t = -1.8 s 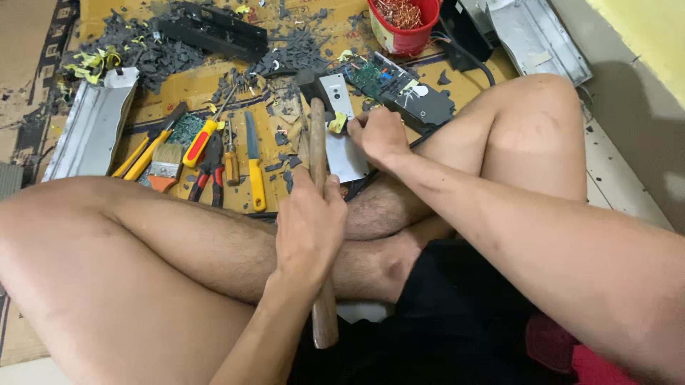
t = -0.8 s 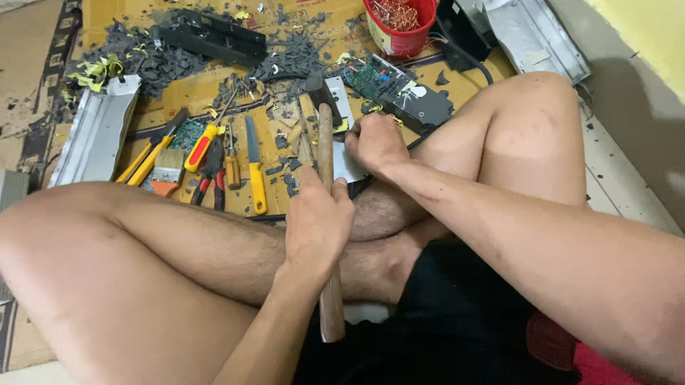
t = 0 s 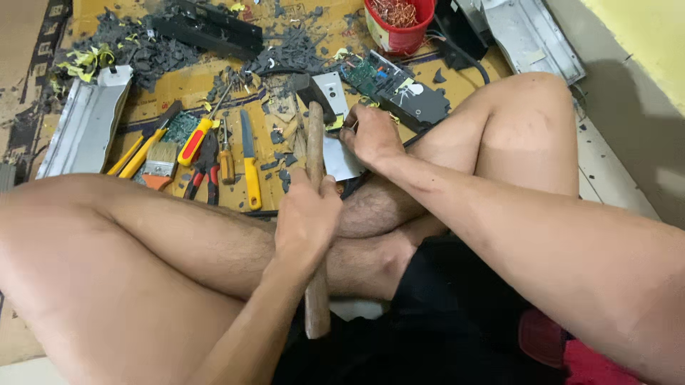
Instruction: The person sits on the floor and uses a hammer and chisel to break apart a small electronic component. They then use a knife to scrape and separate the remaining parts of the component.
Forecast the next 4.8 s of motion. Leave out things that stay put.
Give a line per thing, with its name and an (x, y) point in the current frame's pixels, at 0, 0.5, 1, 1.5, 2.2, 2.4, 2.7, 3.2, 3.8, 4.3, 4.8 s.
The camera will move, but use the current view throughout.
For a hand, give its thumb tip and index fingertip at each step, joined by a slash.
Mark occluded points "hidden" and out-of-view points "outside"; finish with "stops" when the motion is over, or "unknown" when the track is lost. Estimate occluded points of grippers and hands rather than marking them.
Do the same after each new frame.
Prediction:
wooden-handled hammer: (315, 171) (307, 168) (281, 146) (305, 171) (319, 157) (297, 82) (305, 143) (279, 136) (313, 155) stops
small copper-wound transformer: (336, 124) (335, 128) (340, 124) (336, 122) (338, 123) (338, 123) (338, 123) (334, 127) (322, 147) (324, 149) (327, 138)
left hand: (329, 179)/(315, 186) (320, 174)/(302, 183) (301, 156)/(289, 163) (320, 179)/(307, 185) (330, 160)/(314, 165) (309, 109)/(299, 115) (320, 151)/(302, 157) (301, 137)/(278, 127) (324, 150)/(311, 143) (326, 145)/(314, 144) (341, 145)/(322, 124)
right hand: (344, 131)/(348, 127) (352, 141)/(348, 141) (334, 131)/(338, 118) (334, 135)/(343, 117) (366, 128)/(364, 119) (367, 125)/(359, 116) (368, 123)/(362, 113) (325, 137)/(339, 123) (315, 135)/(326, 152) (318, 132)/(324, 147) (320, 117)/(326, 139)

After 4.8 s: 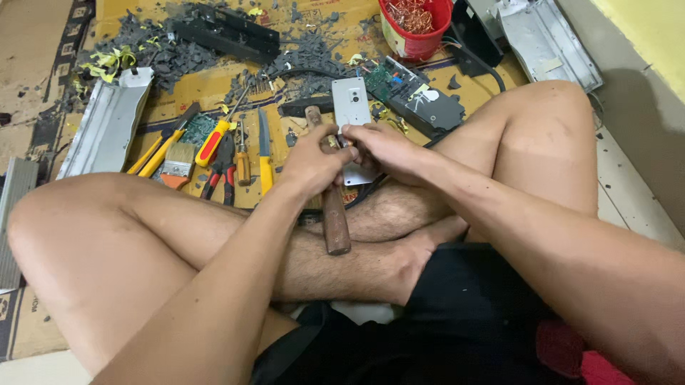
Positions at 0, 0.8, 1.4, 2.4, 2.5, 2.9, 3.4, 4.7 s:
small copper-wound transformer: (342, 144) (343, 147) (343, 155) (323, 148) (319, 148) (317, 157) (322, 160) (333, 154)
left hand: (357, 152)/(338, 131) (350, 153)/(336, 138) (347, 150)/(330, 139) (315, 139)/(327, 147) (311, 148)/(322, 151) (309, 157)/(319, 156) (318, 151)/(323, 154) (336, 148)/(319, 147)
right hand: (337, 124)/(341, 145) (345, 133)/(344, 147) (340, 148)/(344, 156) (365, 105)/(371, 114) (352, 92)/(354, 99) (335, 152)/(341, 153) (336, 147)/(335, 143) (342, 150)/(344, 154)

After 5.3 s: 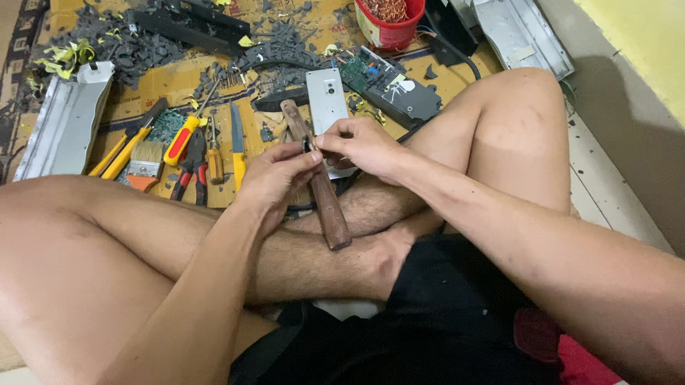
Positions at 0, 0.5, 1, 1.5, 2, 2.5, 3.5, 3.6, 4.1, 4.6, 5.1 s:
small copper-wound transformer: (310, 144) (314, 147) (307, 149) (311, 145) (324, 126) (331, 123) (327, 125) (330, 122) (328, 128) (334, 122) (328, 126)
yellow-handled knife: (238, 154) (238, 154) (238, 154) (238, 154) (238, 154) (238, 154) (316, 125) (322, 125) (322, 135) (322, 147) (325, 141)
left hand: (326, 152)/(313, 145) (314, 147)/(304, 139) (303, 148)/(300, 144) (292, 143)/(296, 143) (310, 148)/(309, 159) (264, 150)/(264, 146) (310, 122)/(313, 119) (321, 129)/(318, 118) (319, 135)/(318, 124) stops
right hand: (317, 138)/(321, 145) (324, 140)/(324, 149) (312, 146)/(309, 141) (310, 140)/(311, 141) (327, 121)/(326, 127) (335, 117)/(332, 123) (328, 112)/(327, 119) (329, 110)/(327, 115) (326, 118)/(327, 122) (336, 111)/(332, 119) (331, 114)/(331, 126)

